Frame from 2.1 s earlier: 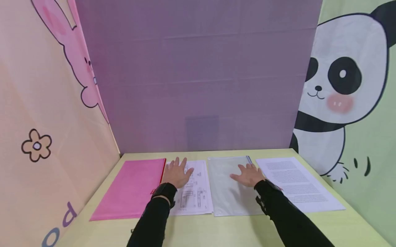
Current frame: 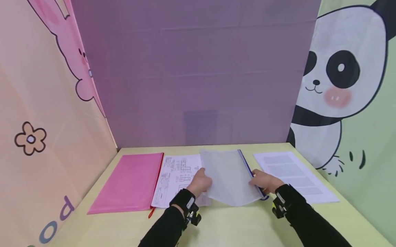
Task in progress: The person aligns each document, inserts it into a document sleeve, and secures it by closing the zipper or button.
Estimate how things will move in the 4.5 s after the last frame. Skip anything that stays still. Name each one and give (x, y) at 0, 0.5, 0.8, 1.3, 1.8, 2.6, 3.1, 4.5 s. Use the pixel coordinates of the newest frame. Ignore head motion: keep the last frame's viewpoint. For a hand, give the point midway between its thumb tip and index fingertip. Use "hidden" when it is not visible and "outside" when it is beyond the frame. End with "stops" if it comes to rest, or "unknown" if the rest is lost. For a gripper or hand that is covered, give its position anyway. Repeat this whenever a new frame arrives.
clear document sleeve with blue zipper: (228, 177) (219, 178) (214, 182) (208, 185) (203, 187) (197, 188) stops
left hand: (207, 176) (197, 176) (193, 180) (188, 190) (185, 196) (213, 202) (226, 208) (225, 209)
right hand: (251, 180) (241, 181) (238, 189) (237, 207) (244, 217) (236, 218) (233, 219) (233, 218)

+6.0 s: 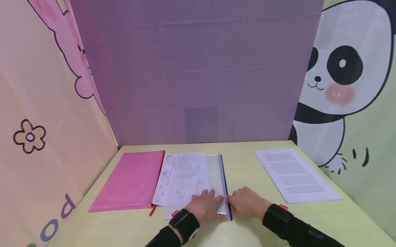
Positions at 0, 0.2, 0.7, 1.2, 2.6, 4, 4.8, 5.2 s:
right hand: (232, 205) (232, 205) (232, 202) (231, 200) (231, 197) (231, 194) (231, 192) (230, 191)

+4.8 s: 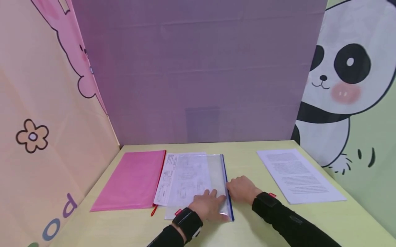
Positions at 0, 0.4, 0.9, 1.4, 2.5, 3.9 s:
left hand: (229, 209) (228, 210) (228, 209) (229, 209) (220, 199) (218, 200)
right hand: (232, 192) (232, 191) (232, 188) (231, 188) (233, 193) (231, 202)

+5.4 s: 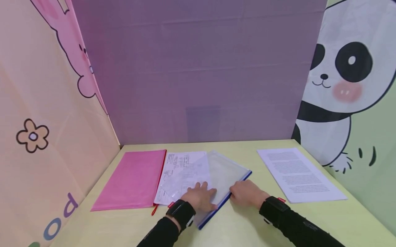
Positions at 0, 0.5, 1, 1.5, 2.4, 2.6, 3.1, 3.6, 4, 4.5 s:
right hand: (234, 196) (236, 195) (238, 193) (239, 191) (242, 189) (242, 189) (243, 188) (243, 186) (244, 185) (245, 183)

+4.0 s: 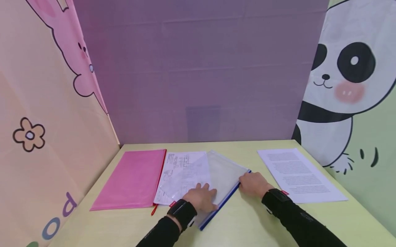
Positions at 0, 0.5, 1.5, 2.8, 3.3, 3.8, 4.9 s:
right hand: (244, 186) (245, 184) (248, 182) (253, 178) (254, 177) (255, 176) (256, 174)

